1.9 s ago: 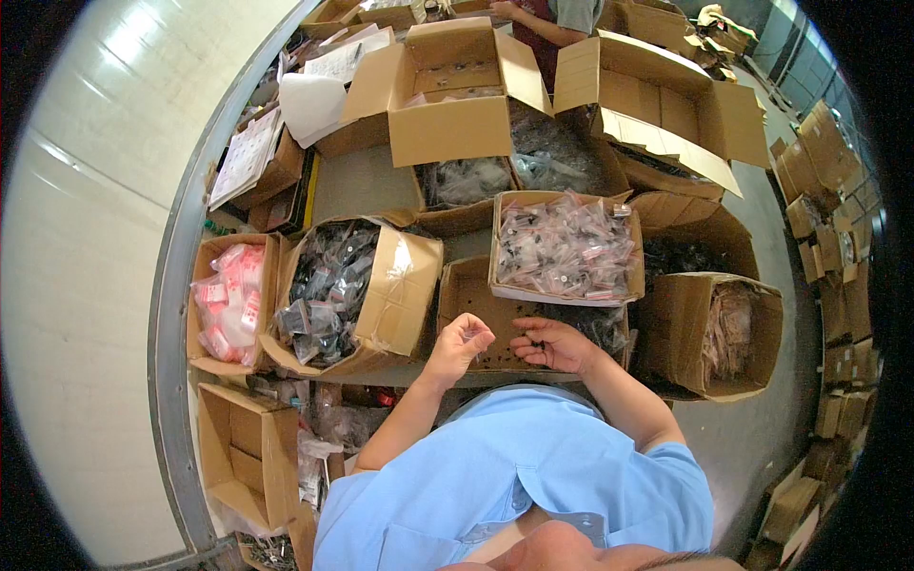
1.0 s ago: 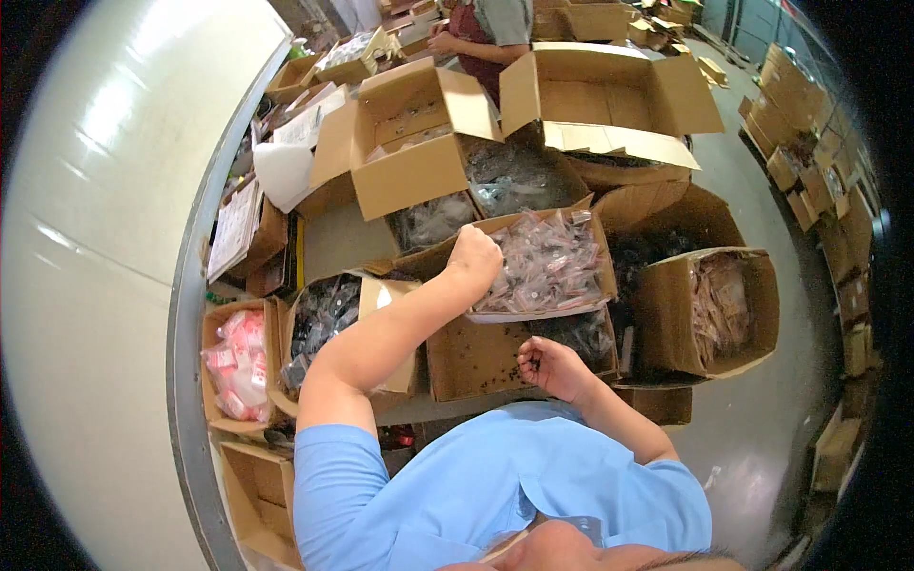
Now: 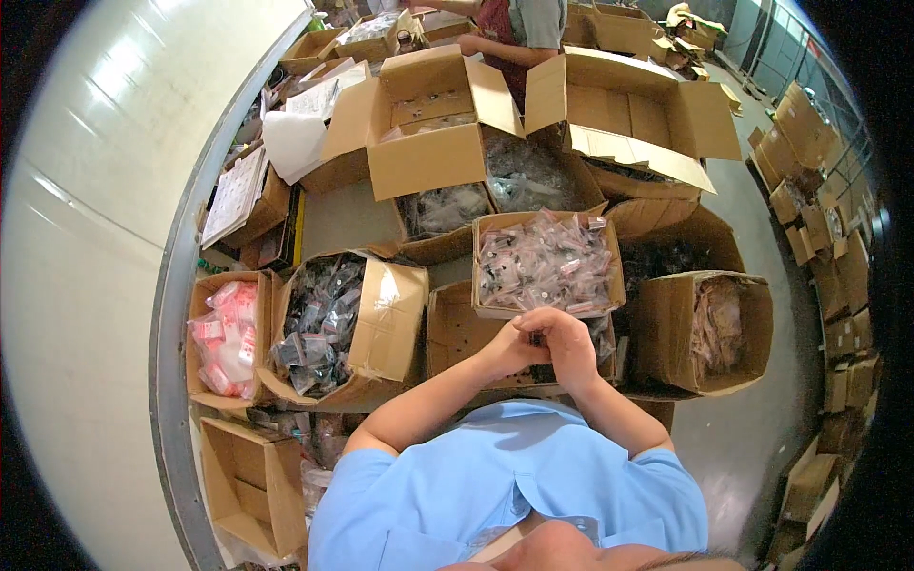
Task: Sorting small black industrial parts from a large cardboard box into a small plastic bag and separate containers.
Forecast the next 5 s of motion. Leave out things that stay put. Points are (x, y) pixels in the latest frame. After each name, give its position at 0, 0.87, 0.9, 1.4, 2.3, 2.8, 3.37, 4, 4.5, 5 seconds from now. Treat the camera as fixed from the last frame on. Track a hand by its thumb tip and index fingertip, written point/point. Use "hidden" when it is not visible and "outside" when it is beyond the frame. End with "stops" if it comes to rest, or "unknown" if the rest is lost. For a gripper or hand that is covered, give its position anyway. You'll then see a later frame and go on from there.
small clear plastic bag: (542, 331) (558, 349) (557, 350) (548, 351) (453, 136) hidden hidden hidden hidden hidden
small clear plastic bag: hidden hidden hidden hidden hidden hidden (528, 269) (486, 269) (471, 291) (474, 315)
left hand: (554, 358)/(557, 328) (557, 357)/(571, 337) (556, 357)/(567, 334) (547, 342)/(545, 336) (461, 145)/(459, 139) (521, 262)/(521, 249) (521, 285)/(533, 278) (486, 264)/(486, 259) (465, 282)/(470, 276) (472, 303)/(472, 305)
right hand: (567, 323)/(528, 330) (546, 358)/(547, 346) (548, 358)/(550, 345) (552, 354)/(559, 346) (527, 378)/(524, 363) (506, 374)/(501, 372) (499, 377)/(487, 377) (510, 372)/(509, 373) (518, 374)/(508, 374) (505, 366)/(495, 362)

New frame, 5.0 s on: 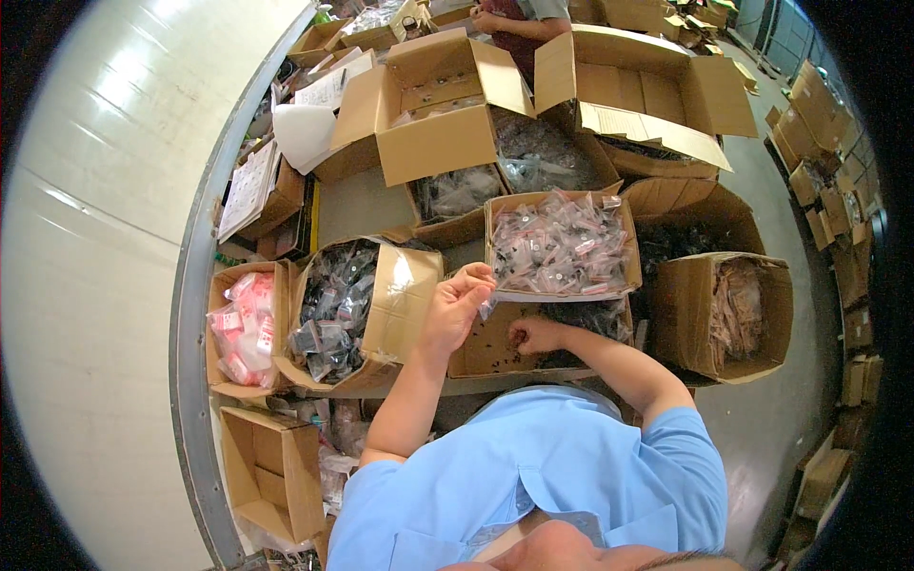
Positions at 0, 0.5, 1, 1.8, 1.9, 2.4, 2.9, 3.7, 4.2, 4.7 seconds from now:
small clear plastic bag: (487, 297) (481, 302) (505, 271) (522, 295) (525, 300) (536, 318) (538, 328) (548, 318) (558, 326) (405, 112)
handful of small black parts: hidden (525, 334) (528, 335) (533, 338) (533, 338) (544, 306) hidden hidden hidden hidden
left hand: (485, 285)/(485, 287) (477, 273)/(481, 281) (510, 268)/(497, 261) (500, 238)/(497, 233) (512, 247)/(508, 243) (557, 342)/(557, 325) (554, 348)/(557, 324) (552, 330)/(547, 314) (554, 310)/(550, 311) (415, 119)/(414, 118)
right hand: (523, 350)/(513, 345) (522, 310)/(505, 329) (518, 343)/(514, 337) (511, 341)/(513, 341) (523, 324)/(519, 331) (569, 279)/(538, 292) (564, 317)/(531, 321) (556, 326)/(559, 318) (571, 326)/(577, 320) (555, 358)/(555, 349)

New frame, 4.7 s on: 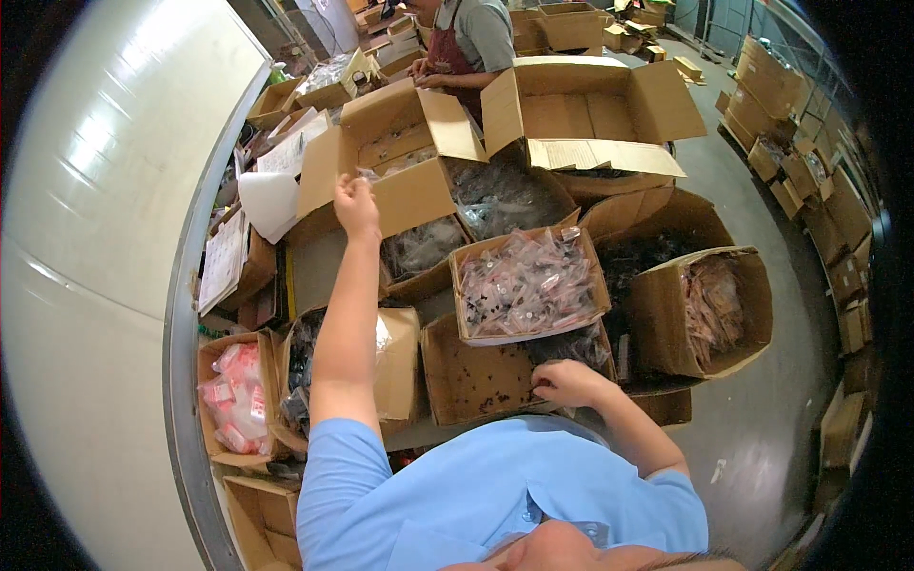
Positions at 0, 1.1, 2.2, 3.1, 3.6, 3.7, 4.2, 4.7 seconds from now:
small clear plastic bag: hidden (467, 288) (457, 319) (464, 345) (462, 344) (465, 338) (461, 352) hidden
left hand: (373, 181)/(372, 180) (471, 285)/(470, 284) (451, 312)/(451, 326) (459, 332)/(462, 330) (455, 332)/(460, 325) (456, 330)/(461, 325) (460, 335)/(454, 343) (484, 306)/(480, 291)
right hand: (540, 390)/(538, 382) (508, 400)/(496, 398) (516, 397)/(503, 398) (521, 399)/(520, 396) (506, 370)/(496, 371) (508, 361)/(493, 368) (517, 355)/(488, 370) (529, 356)/(497, 367)

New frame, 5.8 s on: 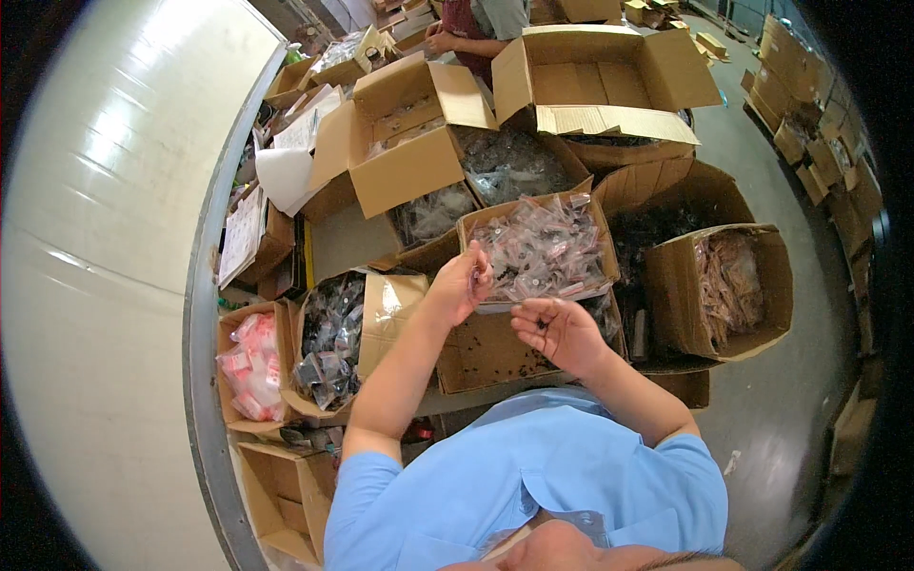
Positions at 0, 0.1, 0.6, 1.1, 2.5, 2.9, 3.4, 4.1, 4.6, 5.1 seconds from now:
small clear plastic bag: (476, 277) (479, 284) (522, 308) (523, 333) (377, 148) hidden hidden hidden hidden hidden
small clear plastic bag: hidden hidden hidden hidden hidden hidden (494, 249) (491, 267) (492, 271) (494, 277)
left hand: (484, 250)/(487, 270) (471, 251)/(482, 273) (541, 325)/(538, 313) (537, 351)/(541, 331) (402, 140)/(402, 140) (510, 252)/(522, 233) (490, 252)/(487, 249) (490, 270)/(488, 261) (492, 264)/(486, 267) (493, 267)/(495, 271)
right hand: (555, 299)/(525, 303) (563, 285)/(532, 288) (532, 297)/(509, 291) (529, 340)/(520, 328) (533, 373)/(533, 357) (516, 362)/(486, 357) (523, 368)/(517, 365) (521, 356)/(515, 349) (521, 324)/(496, 340) (525, 319)/(498, 337)

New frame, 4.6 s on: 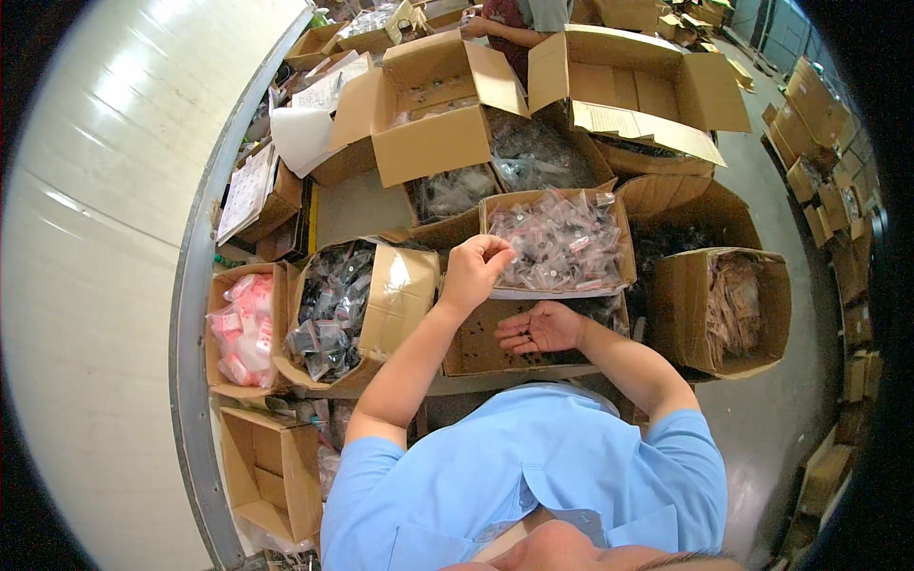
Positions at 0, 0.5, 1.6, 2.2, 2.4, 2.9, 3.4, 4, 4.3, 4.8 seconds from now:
small clear plastic bag: (511, 257) (513, 263) hidden hidden (540, 286) (542, 283) (544, 280) (544, 300) (546, 309) (550, 326)
handful of small black parts: (526, 333) (531, 334) (528, 336) (551, 314) (568, 273) (565, 291) (576, 270) hidden hidden hidden
left hand: (513, 249)/(506, 252) (514, 253)/(514, 257) (498, 241)/(502, 226) (517, 258)/(507, 251) (540, 280)/(526, 271) (504, 235)/(506, 233) (558, 295)/(549, 287) (567, 322)/(572, 291) (551, 315)/(561, 321) (552, 302)/(549, 311)
right hand: (529, 314)/(502, 328) (535, 309)/(504, 325) (531, 315)/(502, 326) (560, 285)/(543, 296) (583, 249)/(566, 259) (584, 260)/(570, 272) (592, 249)/(571, 255) (580, 281)/(540, 289) (554, 322)/(552, 313) (557, 309)/(563, 309)

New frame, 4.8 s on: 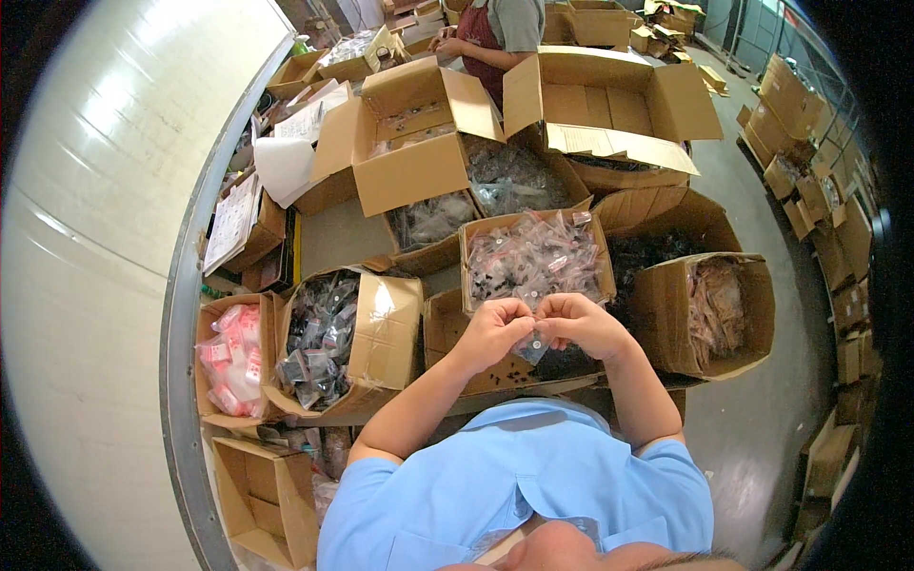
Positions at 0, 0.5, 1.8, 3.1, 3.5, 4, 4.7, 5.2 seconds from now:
small clear plastic bag: (533, 344) (534, 320) hidden hidden hidden hidden hidden hidden
small clear plastic bag: hidden hidden (492, 245) (493, 272) (496, 267) (490, 267) (484, 259) (487, 268)
left hand: (533, 321)/(531, 329) (523, 293)/(521, 301) (493, 248)/(489, 240) (490, 269)/(482, 272) (499, 262)/(487, 274) (489, 257)/(486, 267) (485, 254)/(489, 251) (487, 259)/(481, 258)
right hand: (538, 327)/(545, 327) (561, 320)/(568, 326) (510, 383)/(494, 381) (509, 330)/(492, 351) (507, 363)/(505, 355) (514, 366)/(510, 362) (500, 357)/(501, 354) (497, 353)/(499, 350)

